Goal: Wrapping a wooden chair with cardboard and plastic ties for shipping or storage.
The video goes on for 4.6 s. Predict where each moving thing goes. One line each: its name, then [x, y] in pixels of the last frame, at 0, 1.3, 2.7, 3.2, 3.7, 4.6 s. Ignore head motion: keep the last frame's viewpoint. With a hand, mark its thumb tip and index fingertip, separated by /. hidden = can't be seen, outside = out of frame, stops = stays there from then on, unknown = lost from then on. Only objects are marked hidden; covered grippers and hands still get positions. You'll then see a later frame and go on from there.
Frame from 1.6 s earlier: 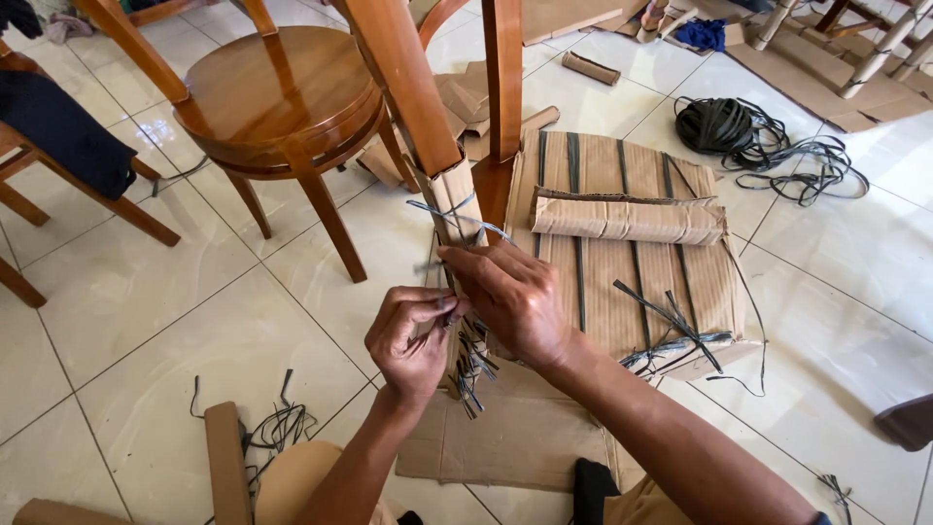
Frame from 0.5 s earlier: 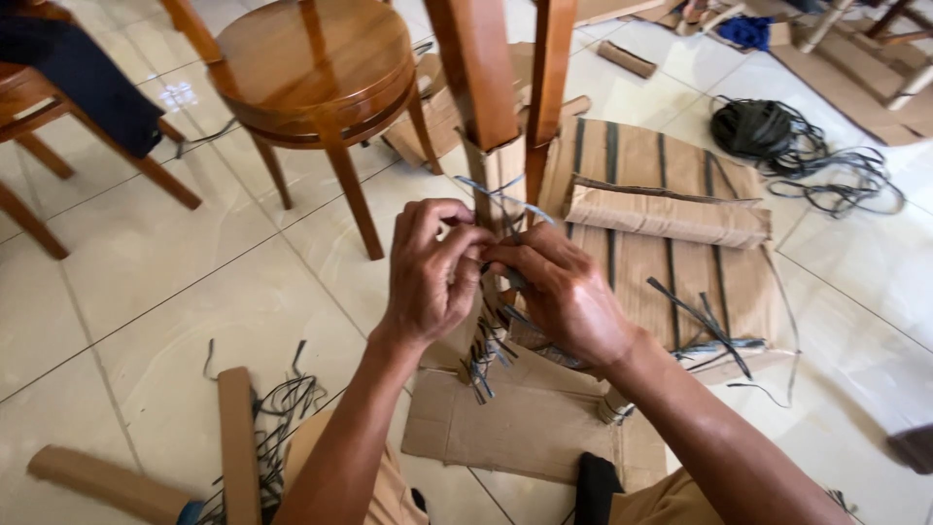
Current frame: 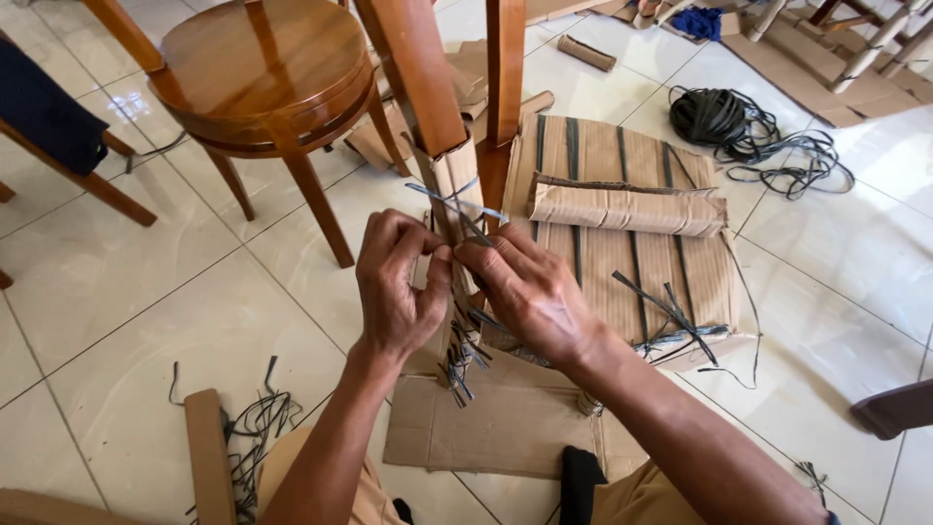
grey plastic tie: [458, 245] [473, 223] [458, 244] [452, 256] [446, 241] [469, 230]
left hand: [445, 246]/[443, 263] [398, 200]/[414, 208] [396, 211]/[411, 223] [401, 247]/[415, 246] [432, 279]/[441, 278] [435, 252]/[444, 249]
right hand: [471, 257]/[459, 257] [530, 216]/[510, 241] [469, 257]/[465, 255] [467, 249]/[449, 248] [459, 248]/[445, 243] [466, 238]/[456, 240]

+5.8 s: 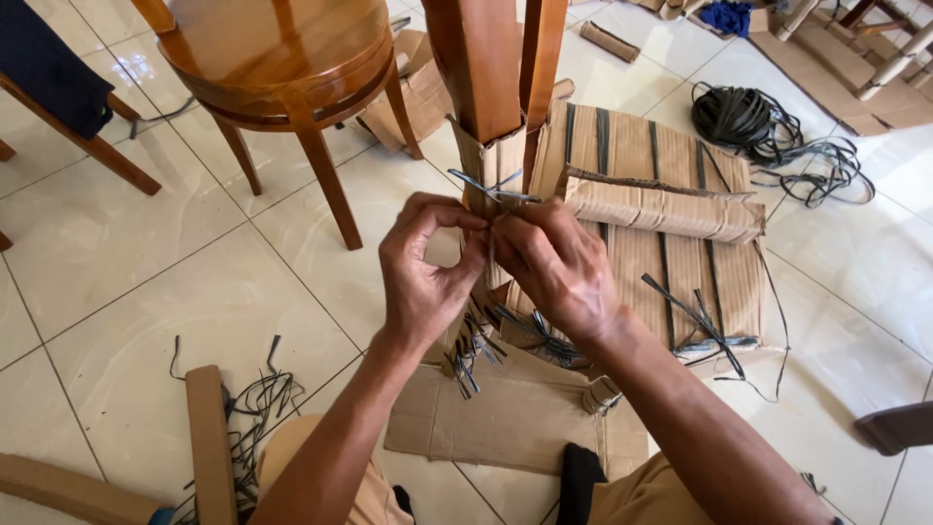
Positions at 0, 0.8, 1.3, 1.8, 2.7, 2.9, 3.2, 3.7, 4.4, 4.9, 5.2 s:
grey plastic tie: [491, 229] [497, 229] [499, 233] [494, 234] [514, 220] stops
grey plastic tie: hidden hidden hidden hidden hidden hidden hidden [270, 399] [294, 277] [514, 324] [545, 258]
left hand: [487, 226]/[486, 221] [493, 235]/[481, 228] [494, 233]/[484, 234] [486, 228]/[488, 236] [381, 209]/[386, 217] [299, 246]/[295, 247] [291, 405]/[278, 404] [285, 406]/[240, 403] [283, 280]/[283, 271] [539, 339]/[553, 308] [438, 224]/[446, 209]
right hand: [499, 229]/[497, 226] [504, 227]/[504, 230] [503, 232]/[507, 237] [504, 229]/[506, 230] [544, 253]/[549, 251] [534, 279]/[542, 280] [541, 280]/[552, 280] [546, 290]/[554, 287] [511, 308]/[515, 307] [520, 317]/[537, 346] [596, 255]/[578, 266]

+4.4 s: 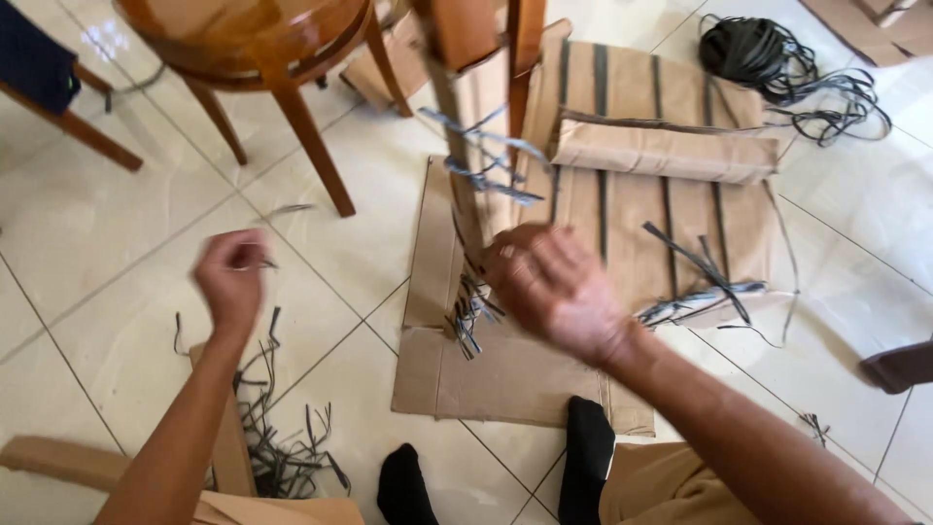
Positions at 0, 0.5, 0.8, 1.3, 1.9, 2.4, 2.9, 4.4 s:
grey plastic tie: [270, 241] [500, 279] [533, 205] [479, 204] [479, 200] [470, 224] [469, 240] [478, 202]
left hand: [259, 245]/[257, 236] [528, 293]/[542, 259] [413, 174]/[422, 156] [468, 181]/[478, 172] [440, 177]/[441, 204] [443, 237]/[436, 267] [499, 269]/[484, 291] [408, 206]/[432, 205]
right hand: [497, 262]/[500, 260] [505, 271]/[526, 300] [589, 199]/[571, 213] [491, 130]/[487, 132] [551, 206]/[524, 194] [504, 241]/[486, 233] [484, 235]/[469, 231] [528, 188]/[507, 209]

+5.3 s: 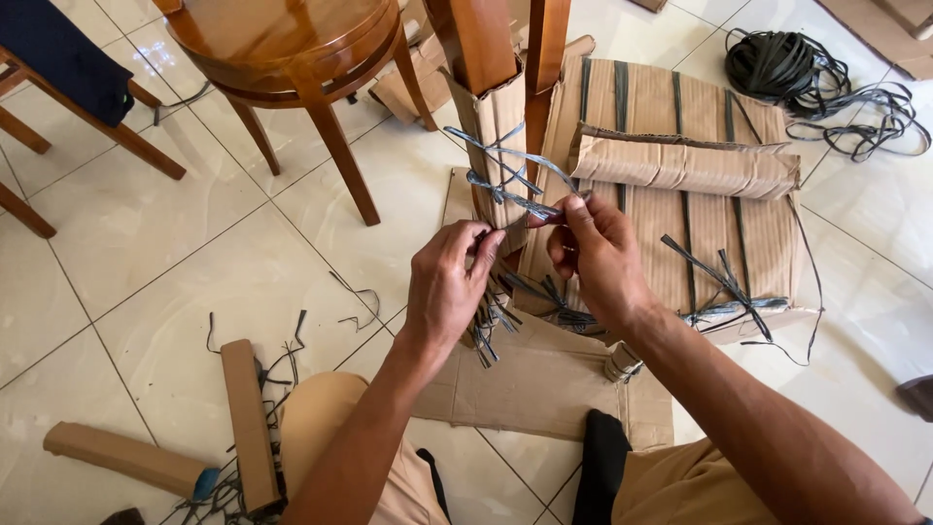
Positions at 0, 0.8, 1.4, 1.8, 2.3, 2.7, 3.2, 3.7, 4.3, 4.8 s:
grey plastic tie: [518, 229] [504, 236] [502, 245] [501, 236] [506, 234] [505, 227] stops
left hand: [497, 234]/[489, 231] [495, 234]/[486, 241] [496, 229]/[494, 236] [490, 229]/[487, 240] [494, 234]/[489, 243] [497, 238]/[492, 238] [489, 234]/[489, 223] [500, 237]/[499, 236] [475, 228]/[475, 227] [453, 237]/[446, 222]
right hand: [579, 196]/[561, 213] [519, 232]/[532, 231] [503, 258]/[494, 264] [498, 246]/[490, 254] [508, 246]/[503, 249] [514, 228]/[503, 245] [514, 226]/[509, 242] [518, 219]/[515, 244] [540, 213]/[536, 233] [542, 273]/[534, 301]

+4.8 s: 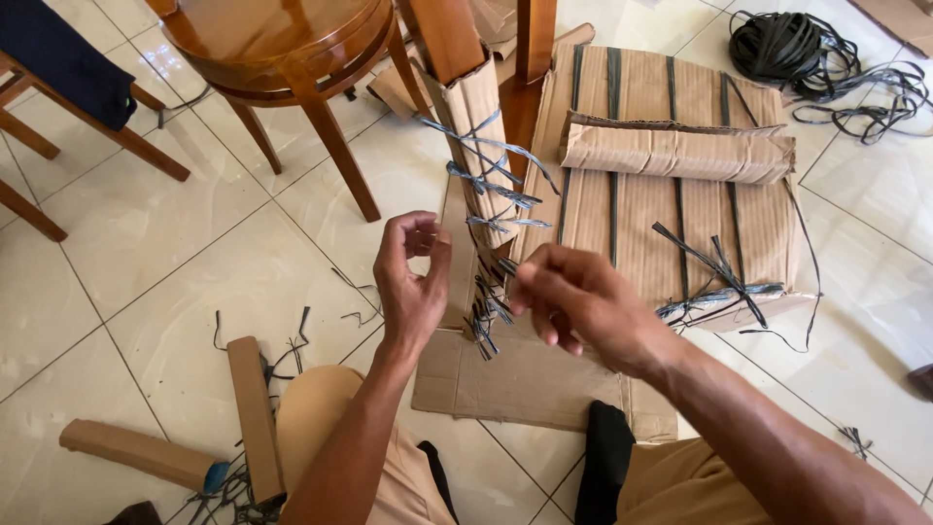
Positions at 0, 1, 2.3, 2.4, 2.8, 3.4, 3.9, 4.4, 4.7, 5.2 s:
wooden chair partly wrapped in cardboard: [624, 184] [625, 199] [561, 204] [561, 197] [547, 203] [502, 223] [535, 244] stops
folded cardboard sleeve: [678, 152] [678, 152] [678, 152] [678, 152] [678, 152] [678, 152] [547, 207] [585, 194] stops
long grey plastic tie: [720, 268] [720, 268] [720, 268] [720, 268] [720, 268] [720, 268] [720, 268] [720, 268] [456, 327] [483, 331]
left hand: [444, 233]/[437, 218] [527, 313]/[505, 272] [456, 306]/[471, 303] [468, 281]/[456, 277] [437, 258]/[433, 252] [336, 223]/[338, 231] [495, 468]/[472, 426] [383, 320]/[380, 325] [375, 337]/[376, 341] [465, 334]/[457, 324]
right hand: [531, 267]/[524, 295] [803, 237]/[739, 272] [726, 262]/[691, 263] [707, 274]/[676, 274] [619, 330]/[598, 326] [495, 490]/[487, 501] [595, 287]/[609, 204] [529, 321]/[523, 315] [512, 335]/[509, 335] [501, 351]/[499, 351]

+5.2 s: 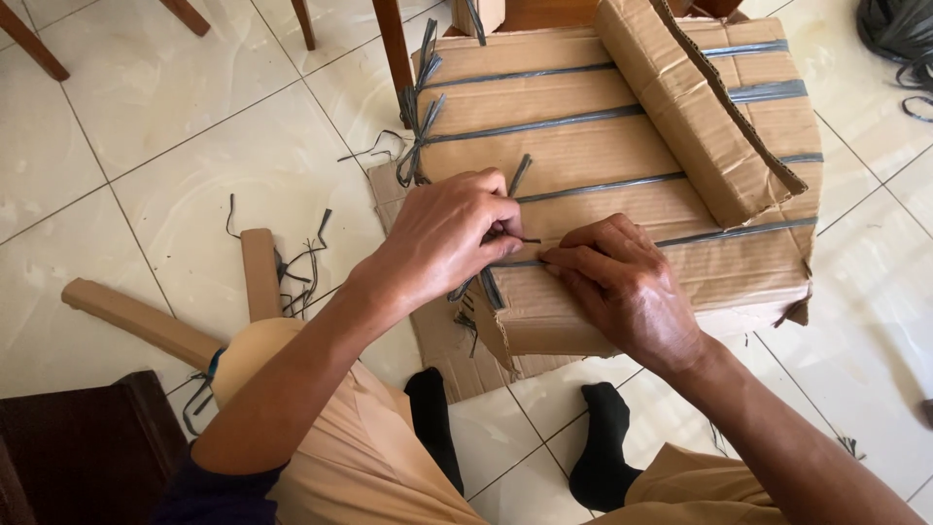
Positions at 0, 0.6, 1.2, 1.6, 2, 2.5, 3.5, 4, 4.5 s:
long grey plastic tie: [518, 255] [493, 262] [493, 273] [479, 277] [459, 236] [479, 253] [453, 249] [462, 255] [452, 255]
left hand: [513, 244]/[507, 233] [496, 130]/[500, 128] [435, 256]/[441, 228] [455, 295]/[458, 289] [385, 234]/[399, 233] [433, 292]/[447, 321] [462, 228]/[479, 224] [473, 232]/[479, 293] [413, 235]/[441, 239]
right hand: [555, 264]/[552, 264] [539, 273]/[532, 264] [527, 267]/[522, 262] [524, 277]/[525, 270] [528, 237]/[529, 233] [503, 233]/[505, 246] [471, 252]/[479, 268] [486, 250]/[496, 257] [489, 259]/[483, 253]

